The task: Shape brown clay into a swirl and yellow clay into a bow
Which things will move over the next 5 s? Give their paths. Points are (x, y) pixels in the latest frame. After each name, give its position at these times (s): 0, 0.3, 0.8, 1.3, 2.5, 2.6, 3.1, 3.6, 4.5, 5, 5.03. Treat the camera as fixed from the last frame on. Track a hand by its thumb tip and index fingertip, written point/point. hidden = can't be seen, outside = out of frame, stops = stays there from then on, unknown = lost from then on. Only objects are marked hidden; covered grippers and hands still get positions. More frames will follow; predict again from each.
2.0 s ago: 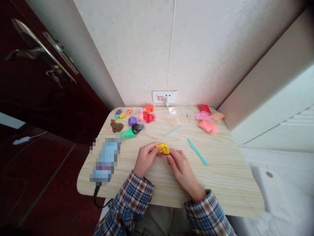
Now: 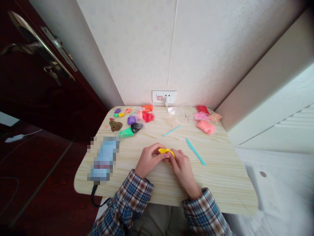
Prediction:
yellow clay lump: (166, 151) (164, 151) (172, 151) (163, 148) (165, 151) (163, 150) (168, 148) (169, 131) (170, 124) (168, 129) (168, 128)
left hand: (170, 155)/(168, 152) (161, 147)/(163, 149) (171, 163)/(176, 147) (165, 149)/(169, 147) (163, 146)/(165, 146) (161, 144)/(164, 144) (150, 138)/(164, 137) (142, 123)/(166, 122) (160, 123)/(175, 123) (171, 133)/(173, 123) (171, 133)/(174, 124)
right hand: (167, 152)/(166, 163) (169, 153)/(160, 159) (165, 153)/(171, 162) (178, 148)/(171, 161) (164, 156)/(163, 164) (163, 157)/(162, 165) (170, 152)/(166, 161) (171, 135)/(168, 145) (167, 123)/(167, 137) (169, 124)/(164, 141) (169, 124)/(165, 141)

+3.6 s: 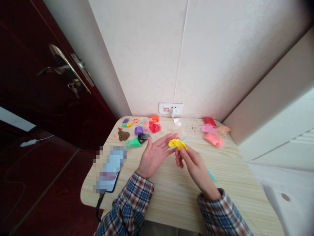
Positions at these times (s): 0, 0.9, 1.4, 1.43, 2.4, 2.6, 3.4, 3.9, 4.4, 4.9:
yellow clay lump: (177, 144) (178, 137) (176, 141) (176, 141) (177, 142) (175, 142) (174, 137) (165, 134) (171, 143) (169, 141)
left hand: (150, 136)/(174, 135) (168, 136)/(183, 137) (179, 146)/(181, 136) (180, 146)/(181, 136) (176, 141)/(178, 137) (173, 137)/(176, 135) (171, 135)/(174, 134) (171, 135)/(168, 132) (174, 138)/(170, 145) (163, 130)/(168, 144)
right hand: (179, 148)/(176, 158) (175, 136)/(175, 149) (177, 137)/(172, 153) (177, 137)/(173, 154) (174, 138)/(176, 149) (177, 136)/(178, 151) (173, 139)/(172, 149) (168, 144)/(172, 149) (168, 145)/(172, 151) (170, 142)/(171, 153)

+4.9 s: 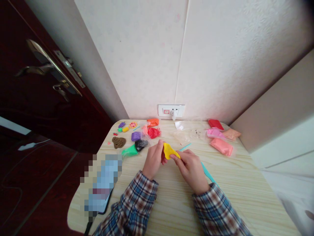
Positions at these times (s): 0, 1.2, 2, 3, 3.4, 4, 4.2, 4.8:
yellow clay lump: (170, 151) (181, 152) (178, 150) (161, 141) (161, 143) (168, 152) (169, 154) (174, 153)
left hand: (162, 140)/(169, 155) (180, 152)/(184, 145) (175, 154)/(181, 138) (162, 141)/(165, 136) (162, 139)/(164, 143) (166, 140)/(178, 140) (166, 140)/(180, 140) (175, 148)/(179, 147)
right hand: (171, 154)/(173, 165) (175, 150)/(178, 168) (181, 147)/(171, 158) (188, 143)/(174, 152) (195, 141)/(182, 149) (170, 158)/(170, 140) (168, 161)/(167, 146) (170, 158)/(171, 146)

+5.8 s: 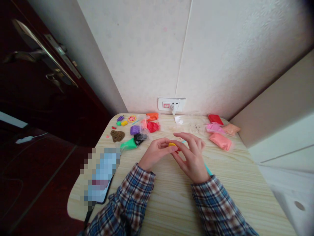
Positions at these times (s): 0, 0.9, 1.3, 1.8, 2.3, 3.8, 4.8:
left hand: (181, 148)/(179, 146) (176, 145)/(181, 147) (176, 146)/(180, 148) (174, 146)/(180, 151) (175, 146)/(181, 146) (177, 148)/(182, 150) (175, 145)/(183, 149)

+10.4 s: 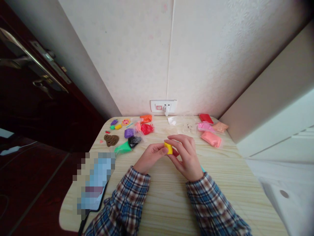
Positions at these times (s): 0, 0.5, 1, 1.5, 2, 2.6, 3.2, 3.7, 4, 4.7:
left hand: (170, 148)/(177, 153) (170, 147)/(177, 149) (171, 148)/(177, 152) (170, 146)/(176, 149) (168, 145)/(176, 147) (170, 147)/(175, 147) (170, 147)/(176, 148) (170, 148)/(174, 148) (167, 144)/(173, 148) (168, 146)/(171, 148)

